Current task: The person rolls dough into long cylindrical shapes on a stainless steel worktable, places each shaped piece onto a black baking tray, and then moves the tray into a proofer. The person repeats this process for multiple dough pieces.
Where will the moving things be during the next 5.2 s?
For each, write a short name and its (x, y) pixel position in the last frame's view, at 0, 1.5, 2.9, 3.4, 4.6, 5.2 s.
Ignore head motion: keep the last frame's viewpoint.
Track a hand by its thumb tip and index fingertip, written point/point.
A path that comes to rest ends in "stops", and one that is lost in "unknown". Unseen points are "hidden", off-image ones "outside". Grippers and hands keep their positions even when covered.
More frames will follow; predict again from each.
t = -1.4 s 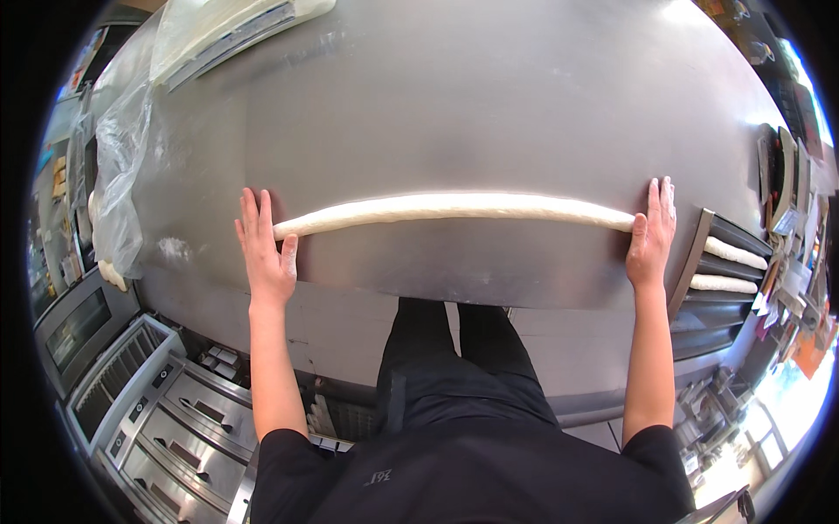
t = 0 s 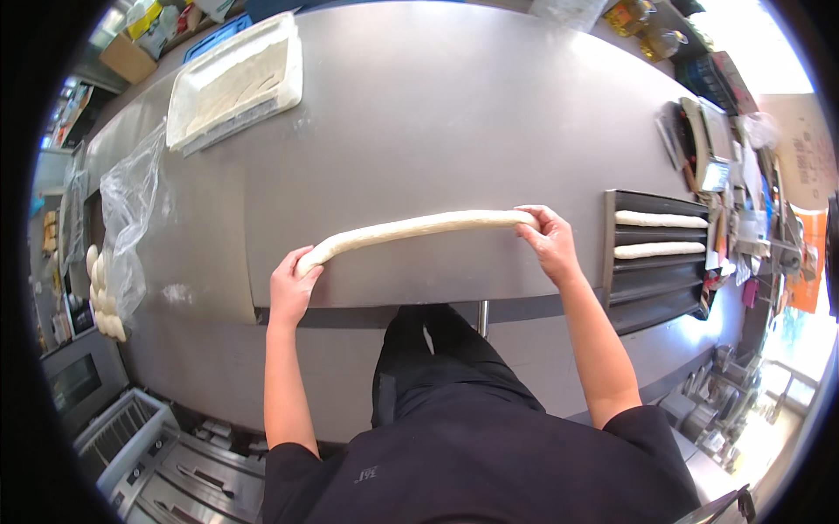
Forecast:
long dough log: (417, 225) (672, 273) (651, 274) stops
left hand: (317, 265)/(308, 246) (612, 288)/(610, 273) (587, 290)/(594, 273) (587, 286)/(590, 274) (598, 252)/(603, 240) (595, 253)/(598, 242)
right hand: (516, 225)/(514, 209) (717, 278)/(715, 268) (692, 275)/(693, 262) (690, 273)/(690, 263) (689, 249)/(690, 238) (691, 247)/(690, 239)

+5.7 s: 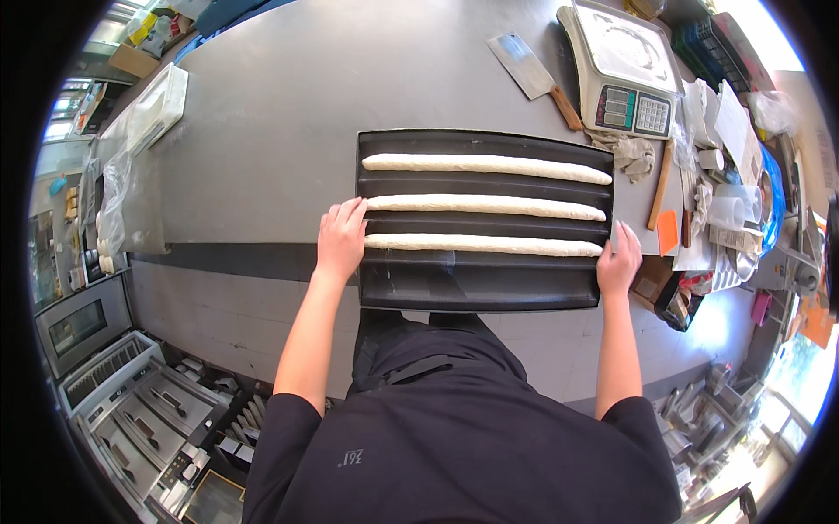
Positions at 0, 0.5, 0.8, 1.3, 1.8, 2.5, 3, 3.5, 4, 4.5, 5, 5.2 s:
long dough log: (485, 244) (484, 239) (480, 232) (302, 235) (153, 279) (114, 320) (97, 303) (90, 321) (90, 339) (94, 352) (101, 364) (101, 372)
long dough log: (486, 204) (484, 200) (482, 193) (291, 194) (141, 271) (110, 324) (95, 306) (90, 326) (91, 346) (95, 361) (101, 372) (100, 378)
black grooved baking tray: (485, 221) (483, 215) (479, 216) (301, 218) (150, 273) (114, 319) (98, 302) (91, 322) (92, 341) (95, 355) (102, 365) (101, 372)
left hand: (360, 223)/(363, 204) (373, 278)/(371, 263) (376, 275)/(375, 251) (248, 314)/(247, 285) (199, 365)/(191, 347) (150, 374)/(147, 365) (121, 347)/(119, 340) (108, 350)/(106, 346) (103, 354)/(104, 355) (98, 354)/(103, 358) (105, 365)/(109, 370) (104, 373)/(107, 374)
right hand: (611, 246)/(618, 228) (534, 304)/(528, 293) (528, 308)/(524, 283) (400, 269)/(393, 253) (170, 273)/(166, 262) (108, 295)/(112, 300) (93, 282)/(96, 284) (86, 298)/(89, 302) (83, 317)/(86, 323) (85, 331)/(90, 338) (98, 348)/(97, 347) (100, 359)/(99, 357)

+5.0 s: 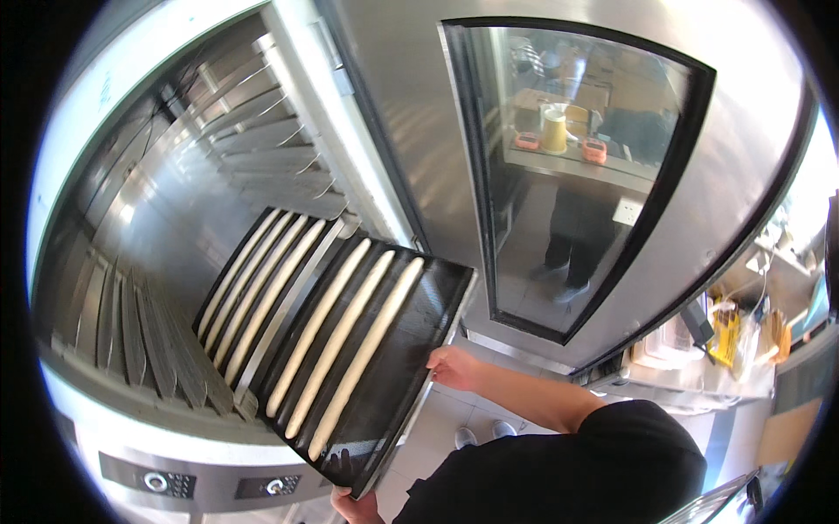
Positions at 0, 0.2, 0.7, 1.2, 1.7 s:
long dough log: (366, 354) (338, 340) (297, 313) hidden hidden
long dough log: (338, 339) (315, 325) hidden hidden hidden
black grooved baking tray: (363, 356) (340, 343) (307, 326) (291, 313) (294, 310)
left hand: (350, 480)/(337, 461) (322, 473)/(322, 449) (295, 387)/(302, 373) (276, 358)/(278, 349) (420, 440)/(421, 429)
right hand: (426, 363)/(431, 359) (385, 347)/(393, 346) (450, 353)/(437, 346) (687, 306)/(686, 289) (698, 303)/(689, 293)

